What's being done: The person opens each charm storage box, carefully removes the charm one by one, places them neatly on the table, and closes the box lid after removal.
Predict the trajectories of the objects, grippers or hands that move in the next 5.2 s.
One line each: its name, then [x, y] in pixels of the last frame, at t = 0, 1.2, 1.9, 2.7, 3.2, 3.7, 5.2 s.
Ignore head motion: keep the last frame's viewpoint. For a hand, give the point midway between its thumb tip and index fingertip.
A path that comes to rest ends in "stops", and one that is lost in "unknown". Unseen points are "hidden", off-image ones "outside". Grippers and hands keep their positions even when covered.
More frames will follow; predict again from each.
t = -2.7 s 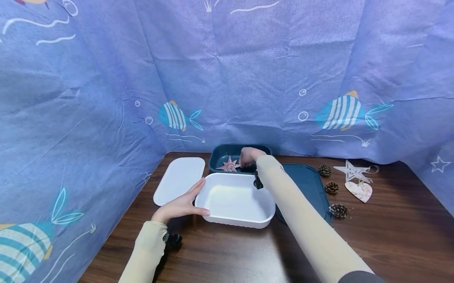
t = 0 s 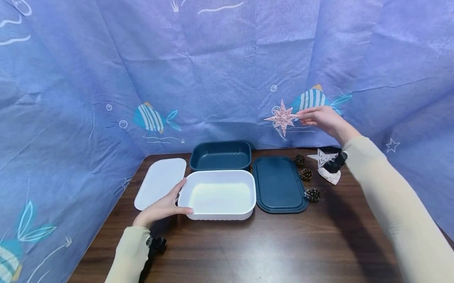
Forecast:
pink glitter star charm: [282, 118] [350, 157] [351, 184] [349, 200] stops
right hand: [298, 115] [376, 158] [377, 185] [374, 200] unknown

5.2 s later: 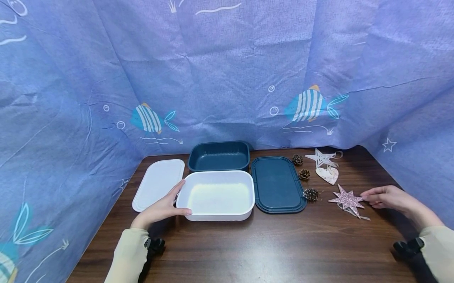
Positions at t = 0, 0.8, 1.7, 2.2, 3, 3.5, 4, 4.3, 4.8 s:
right hand: [367, 201] [362, 186] [287, 150] [225, 162] [167, 193] [151, 205] [157, 214] [161, 212] [162, 211]

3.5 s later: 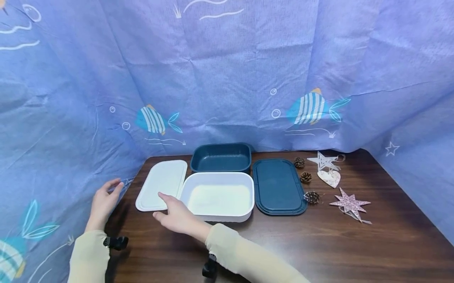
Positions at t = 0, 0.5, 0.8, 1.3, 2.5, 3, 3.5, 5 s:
white box lid: [162, 184] [162, 184] [162, 184] [162, 185] [148, 183] [137, 161] [153, 152] [173, 162]
left hand: [118, 183] [127, 183] [133, 184] [137, 190] [124, 192] [108, 171] [124, 163] [132, 146]
right hand: [154, 204] [159, 213] [163, 211] [164, 211] [161, 211] [155, 190] [169, 172] [189, 179]

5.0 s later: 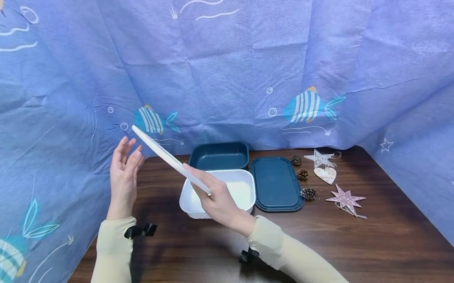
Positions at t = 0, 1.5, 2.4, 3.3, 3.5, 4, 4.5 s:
white box lid: [171, 160] [198, 161] [209, 181] [214, 188] [215, 189] stops
left hand: [130, 146] [153, 150] [173, 168] [182, 179] [184, 180] unknown
right hand: [187, 177] [241, 156] [242, 175] [246, 179] stops

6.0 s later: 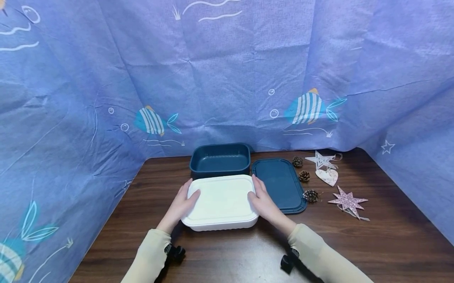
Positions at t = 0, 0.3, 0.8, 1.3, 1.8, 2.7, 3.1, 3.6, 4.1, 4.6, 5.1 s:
white box lid: [221, 200] [219, 201] [216, 210] [215, 213] [218, 215] stops
white storage box: [221, 227] [219, 228] [215, 240] stops
white-tipped pine cone: [310, 196] [310, 196] [310, 196] [310, 196] [310, 196] [310, 196] [310, 196] [310, 196] [310, 196] [310, 196] [316, 207]
left hand: [193, 185] [193, 187] [191, 197] [192, 198] [190, 176] [249, 150] [271, 172] [274, 189] [273, 194] [266, 190] [257, 186]
right hand: [252, 183] [249, 185] [246, 193] [246, 194] [265, 183] [286, 204] [287, 207] [288, 211] [286, 216] [285, 214] [285, 201]

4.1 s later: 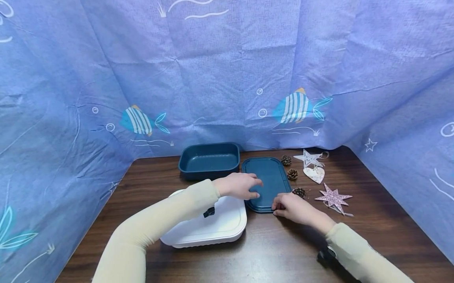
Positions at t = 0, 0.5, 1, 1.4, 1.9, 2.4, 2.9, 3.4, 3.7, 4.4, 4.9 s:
dark teal box lid: [267, 185] [267, 183] [265, 178] [264, 175] [263, 175] [263, 173] [259, 160] [245, 138] [234, 125] [214, 110] [204, 118]
white-tipped pine cone: [299, 193] [299, 193] [303, 204] [308, 215] [313, 215] [313, 215] [313, 215] [313, 215] hidden hidden hidden
left hand: [262, 193] [255, 189] [246, 185] [248, 182] [247, 177] [242, 173] [233, 162] [214, 134] [196, 115] [169, 104] [167, 114]
right hand: [274, 214] [274, 212] [273, 199] [278, 190] [283, 183] [291, 176] [294, 166] [286, 146] [276, 129] [255, 105] [238, 110]

